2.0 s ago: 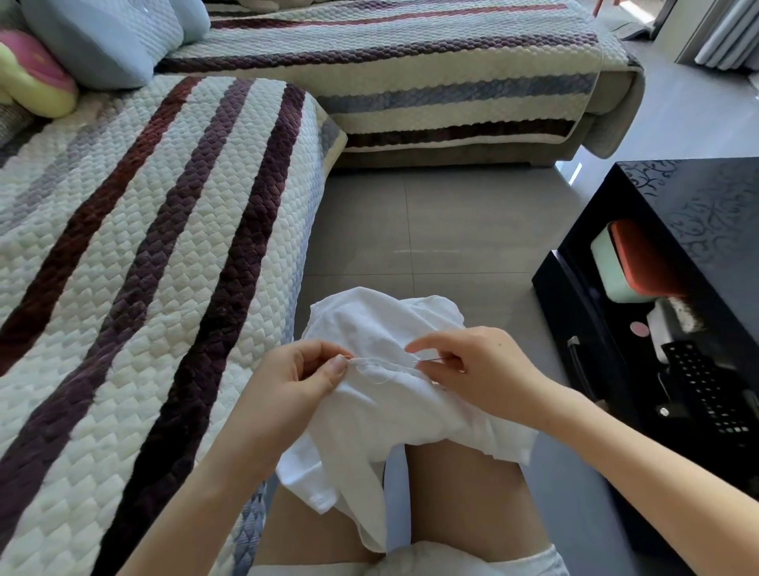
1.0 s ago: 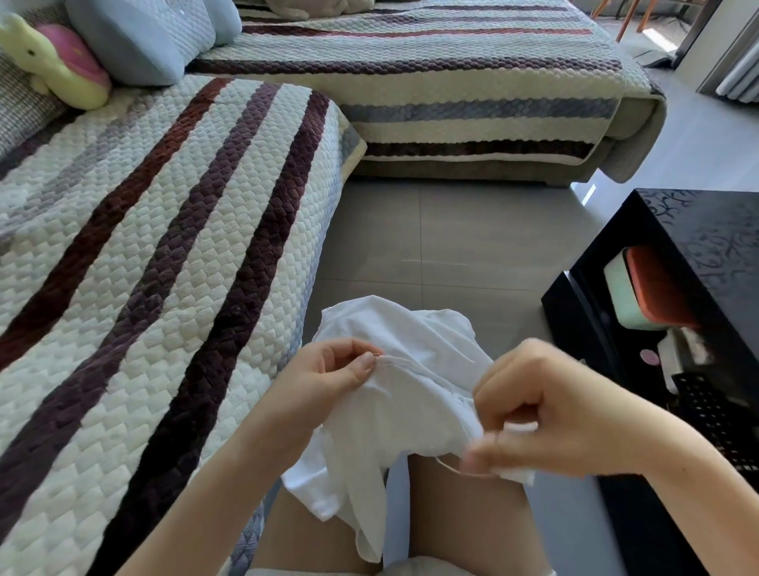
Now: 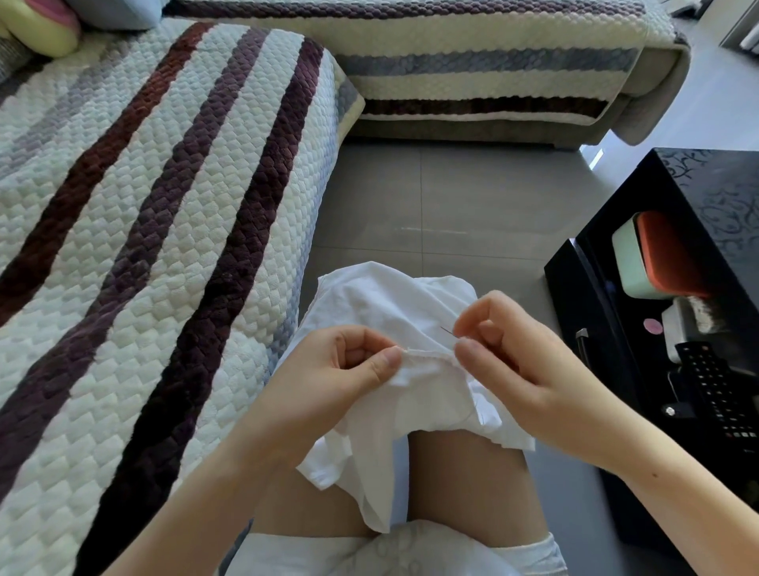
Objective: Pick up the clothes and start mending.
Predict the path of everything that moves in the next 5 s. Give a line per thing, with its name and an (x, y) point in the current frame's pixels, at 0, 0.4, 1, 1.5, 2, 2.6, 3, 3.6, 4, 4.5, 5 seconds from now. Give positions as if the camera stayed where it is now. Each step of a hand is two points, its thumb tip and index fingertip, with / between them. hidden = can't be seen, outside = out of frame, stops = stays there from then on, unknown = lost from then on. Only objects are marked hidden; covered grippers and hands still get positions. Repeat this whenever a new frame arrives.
white garment: (409, 380) (405, 384) (402, 394) (406, 389) (405, 390) (406, 391) (406, 391) (407, 394) (406, 389) (410, 387) (408, 381)
sewing needle with white thread: (451, 333) (428, 358) (421, 365) (428, 361) (425, 359) (425, 350) (422, 344) (452, 308) (605, 258) (434, 344) (755, 125)
left hand: (404, 351)/(411, 360) (404, 351)/(409, 359) (412, 359)/(419, 368) (406, 354)/(411, 362) (413, 357)/(425, 369) (425, 355)/(436, 364) (422, 348)/(432, 356) (413, 352)/(420, 366) (371, 353)/(376, 359) (370, 351)/(389, 360) (355, 336)/(371, 346)
right hand: (453, 346)/(458, 348) (453, 369)/(449, 386) (438, 368)/(436, 385) (438, 364)/(438, 384) (433, 364)/(428, 373) (429, 360)/(431, 370) (432, 352)/(428, 359) (448, 305)/(442, 320) (607, 272)/(602, 279) (432, 354)/(421, 350) (690, 106)/(696, 129)

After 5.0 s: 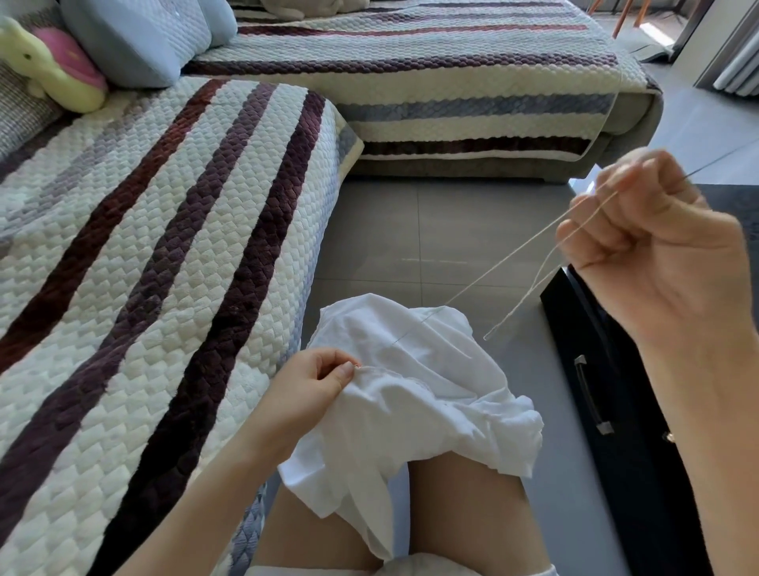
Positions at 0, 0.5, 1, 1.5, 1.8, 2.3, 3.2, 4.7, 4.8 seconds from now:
sewing needle with white thread: (664, 184) (527, 444) (423, 378) (425, 373) (423, 366) (441, 354) (424, 368) stops
left hand: (353, 363)/(368, 373) (377, 360)/(386, 368) (388, 376)/(394, 382) (404, 387)/(415, 387) (403, 379)/(415, 378) (427, 376)/(418, 373) (408, 368)/(419, 383) (409, 378)/(412, 382) (411, 379)/(411, 385)
right hand: (616, 168)/(619, 187) (485, 466)/(517, 473) (411, 383)/(428, 394) (424, 383)/(434, 394) (436, 352)/(422, 359) (452, 345)/(441, 358) (429, 366)/(419, 378) (440, 363)/(438, 368) (439, 364)/(437, 369)

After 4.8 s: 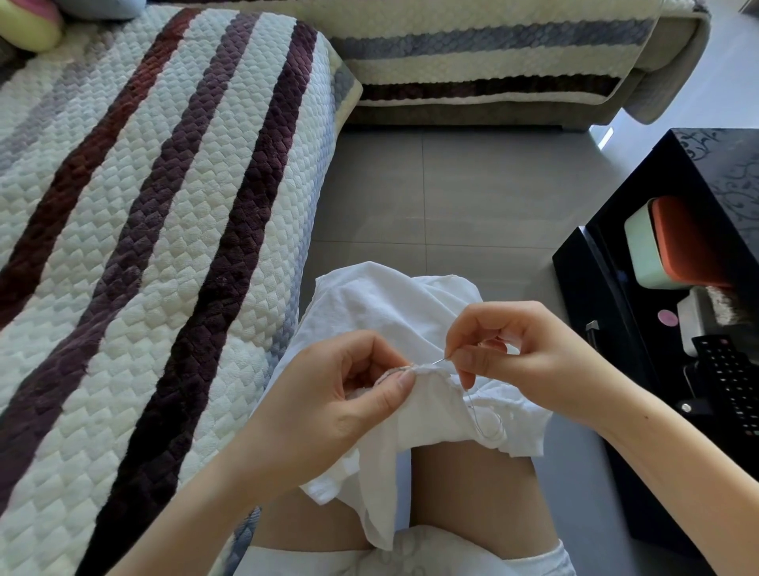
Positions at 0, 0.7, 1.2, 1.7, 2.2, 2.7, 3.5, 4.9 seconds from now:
white garment: (415, 398) (418, 399) (420, 402) (413, 415) (418, 418) (429, 426) (437, 439) (403, 443)
sewing needle with white thread: (436, 361) (442, 370) (446, 368) (424, 368) (585, 352) (454, 370) (479, 362) (424, 245)
left hand: (420, 380)/(419, 384) (419, 380)/(431, 390) (435, 372)/(439, 387) (432, 361)/(447, 374) (423, 367)/(432, 376) (442, 371)/(448, 382) (453, 397)/(446, 399) (466, 131)/(531, 147)
right hand: (452, 354)/(450, 361) (448, 371)/(450, 374) (447, 366)/(446, 374) (429, 348)/(419, 349) (593, 355)/(583, 358) (448, 368)/(434, 349) (481, 370)/(525, 351) (436, 307)/(409, 267)

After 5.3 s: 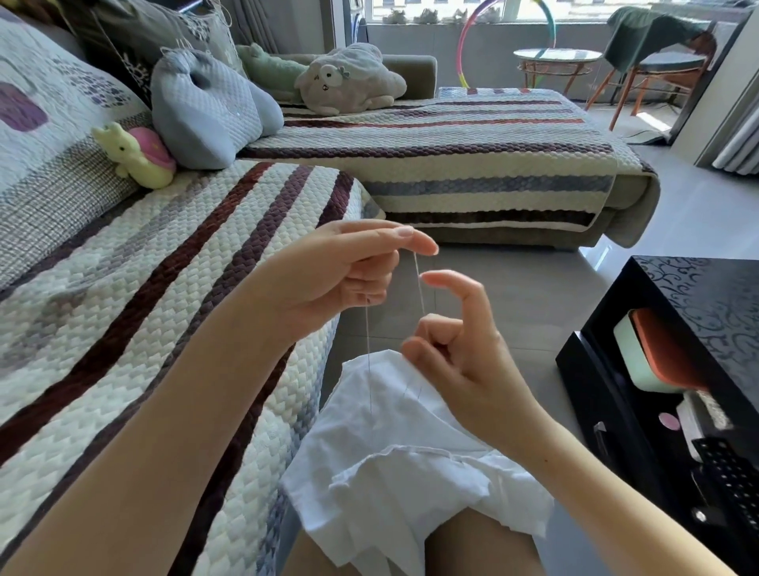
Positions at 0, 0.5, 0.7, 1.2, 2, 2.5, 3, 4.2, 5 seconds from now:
white garment: (406, 463) (406, 463) (410, 458) (405, 437) (407, 439) (408, 446) (408, 453) (391, 425) (391, 427)
sewing needle with white thread: (421, 303) (526, 237) (582, 199) (437, 410) (463, 238) (463, 248) (465, 260) (408, 420) (407, 424)
left hand: (413, 236)/(436, 257) (424, 459)/(390, 450) (394, 452)/(374, 464) (392, 429)/(400, 431) (419, 433)/(413, 439) (415, 445)/(414, 452) (421, 452)/(417, 462) (402, 439)/(397, 434) (396, 433)/(405, 432)
right hand: (402, 336)/(416, 289) (511, 238)/(481, 255) (568, 203)/(541, 212) (434, 414)/(421, 408) (462, 224)/(463, 244) (462, 246)/(467, 263) (447, 265)/(463, 251) (415, 414)/(411, 424) (412, 425)/(411, 434)

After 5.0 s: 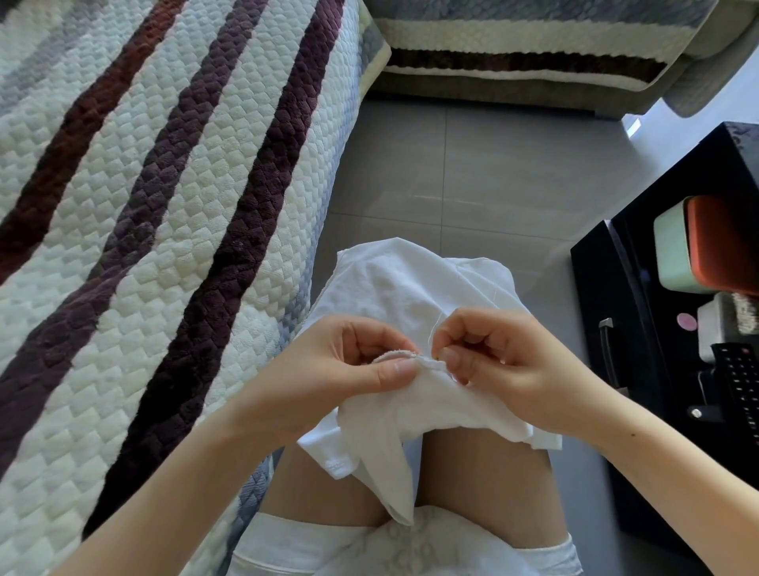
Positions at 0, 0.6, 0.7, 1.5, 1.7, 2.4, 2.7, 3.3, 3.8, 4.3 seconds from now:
white garment: (421, 382) (425, 385) (425, 387) (447, 420) (449, 410) (470, 403) (484, 407) stops
sewing needle with white thread: (432, 354) (432, 354) (434, 352) (444, 353) (493, 383) (613, 354) (606, 339) (585, 331) (610, 254) (567, 229)
left hand: (418, 370)/(434, 372) (428, 370)/(443, 373) (427, 369)/(443, 371) (456, 366)/(467, 372) (455, 364)/(450, 369) (441, 334)/(441, 334) (407, 298)/(414, 315) (481, 292)/(455, 299) (456, 178)/(451, 176) (452, 109)/(453, 122)
right hand: (438, 354)/(437, 369) (431, 354)/(425, 363) (452, 349)/(432, 359) (455, 347)/(444, 349) (508, 365)/(486, 367) (655, 355)/(607, 356) (645, 344)/(590, 346) (608, 331)/(573, 343) (602, 269)/(596, 290) (566, 246)/(559, 263)

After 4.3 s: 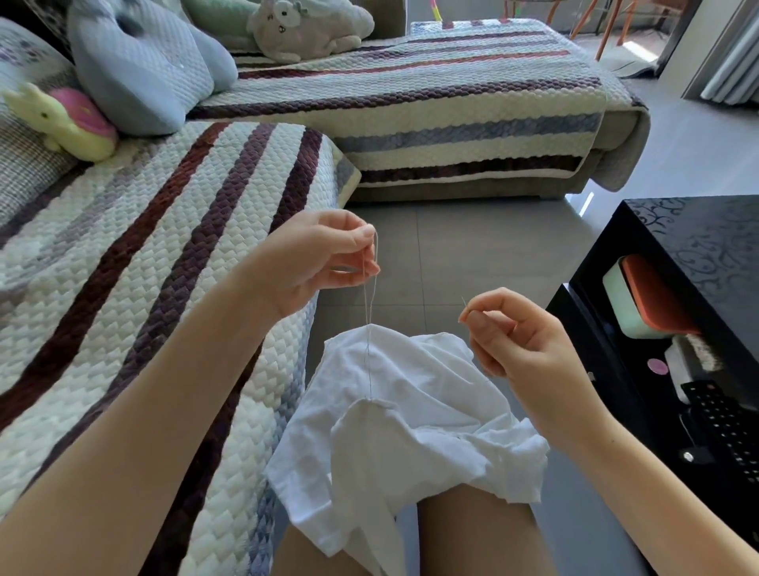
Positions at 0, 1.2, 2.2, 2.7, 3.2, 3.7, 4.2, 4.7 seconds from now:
white garment: (397, 439) (400, 439) (384, 435) (374, 441) (370, 446) (361, 448) (358, 459) (351, 459)
sewing needle with white thread: (465, 304) (532, 216) (416, 384) (406, 259) (433, 237) (407, 383) (386, 441) (384, 443)
left hand: (375, 237)/(373, 247) (406, 424)/(386, 430) (396, 444)/(390, 436) (404, 439)/(400, 438) (403, 446)/(398, 448) (380, 471)/(373, 449) (376, 466)/(374, 457) (370, 460)/(377, 455)
right hand: (467, 315)/(464, 328) (524, 224)/(509, 244) (405, 389)/(417, 399) (405, 248)/(404, 266) (412, 243)/(415, 257) (410, 374)/(411, 389) (395, 435)/(387, 450) (389, 436)/(385, 449)

